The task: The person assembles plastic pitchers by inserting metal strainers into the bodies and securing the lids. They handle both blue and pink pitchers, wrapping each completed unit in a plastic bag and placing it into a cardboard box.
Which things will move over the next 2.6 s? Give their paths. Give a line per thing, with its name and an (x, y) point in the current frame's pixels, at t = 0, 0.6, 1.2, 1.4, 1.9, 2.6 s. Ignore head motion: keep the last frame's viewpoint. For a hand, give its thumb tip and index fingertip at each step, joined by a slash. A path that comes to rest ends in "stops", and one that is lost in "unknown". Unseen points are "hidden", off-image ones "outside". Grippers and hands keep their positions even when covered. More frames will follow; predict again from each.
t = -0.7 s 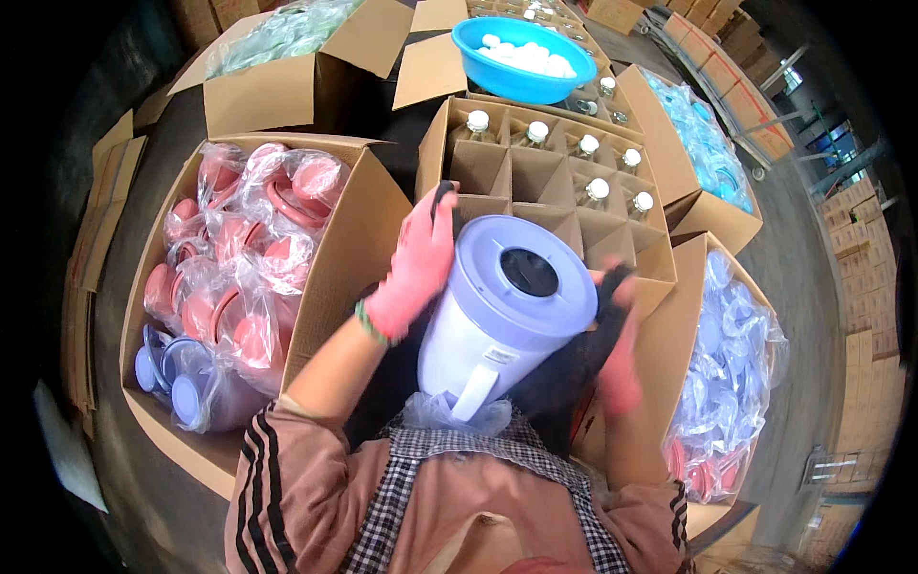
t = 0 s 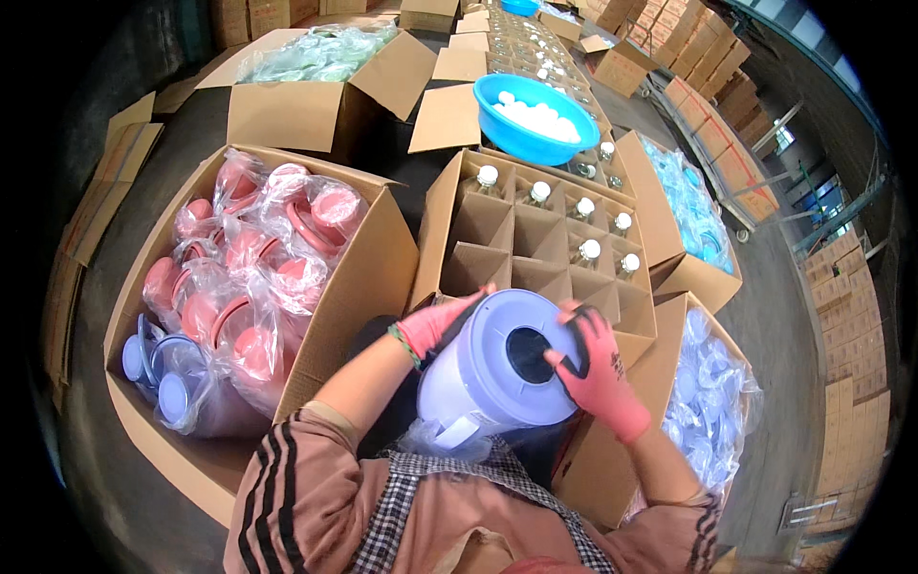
lavender-blue plastic pitcher: (495, 370) (490, 367) (507, 370) (520, 368) (624, 368) (496, 359)
clear plastic bag: (439, 442) (439, 442) (439, 442) (439, 442) (374, 334) (414, 242)
left hand: (486, 283)/(517, 304) (484, 298)/(510, 308) (486, 303)/(501, 317) (476, 362)/(474, 342) (259, 269)/(275, 259) (307, 327)/(294, 291)
right hand: (552, 357)/(550, 330) (525, 322)/(536, 329) (501, 432)/(485, 441) (503, 418)/(486, 425) (628, 414)/(613, 405) (521, 406)/(522, 399)

